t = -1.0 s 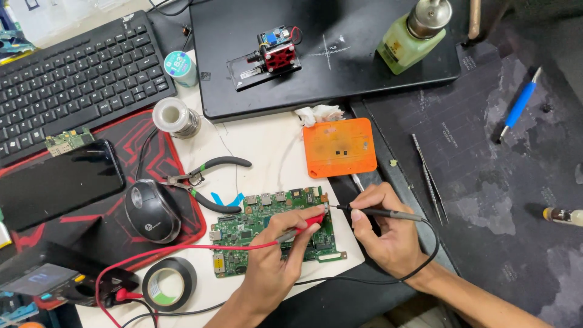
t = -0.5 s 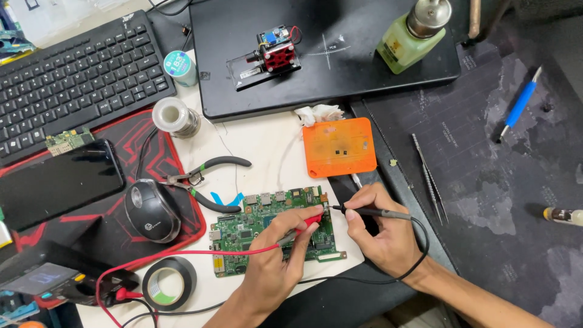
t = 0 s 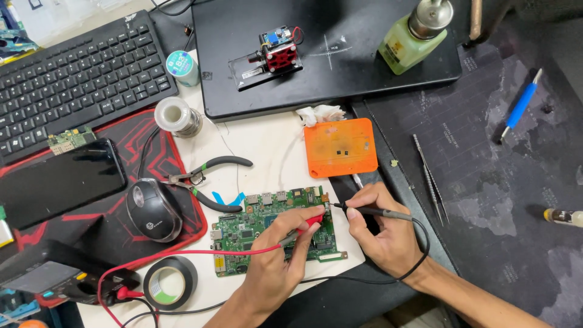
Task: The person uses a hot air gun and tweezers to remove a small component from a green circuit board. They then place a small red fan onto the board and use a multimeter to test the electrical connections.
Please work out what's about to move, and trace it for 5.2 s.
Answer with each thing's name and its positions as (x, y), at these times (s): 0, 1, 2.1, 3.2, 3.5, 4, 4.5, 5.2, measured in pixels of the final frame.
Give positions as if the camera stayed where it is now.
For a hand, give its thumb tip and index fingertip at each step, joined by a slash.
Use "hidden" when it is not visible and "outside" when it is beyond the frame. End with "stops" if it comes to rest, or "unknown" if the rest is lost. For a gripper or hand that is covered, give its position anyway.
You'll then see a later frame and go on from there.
red multimeter probe: (302, 228) (293, 219) (289, 205) stops
left hand: (315, 228)/(304, 220) (309, 221)/(296, 214) (301, 205)/(292, 198) (302, 208)/(296, 201) stops

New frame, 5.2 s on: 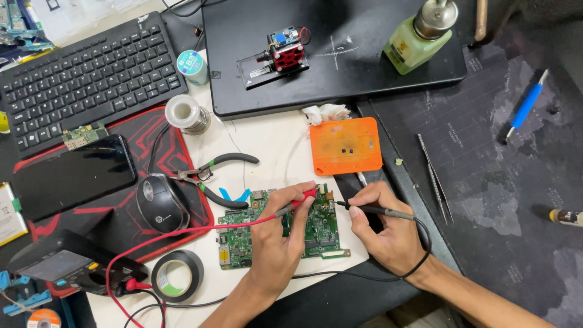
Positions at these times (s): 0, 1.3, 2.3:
red multimeter probe: (296, 202) (296, 202) (308, 215)
left hand: (309, 203)/(302, 194) (309, 203)/(302, 195) (320, 218)/(313, 209)

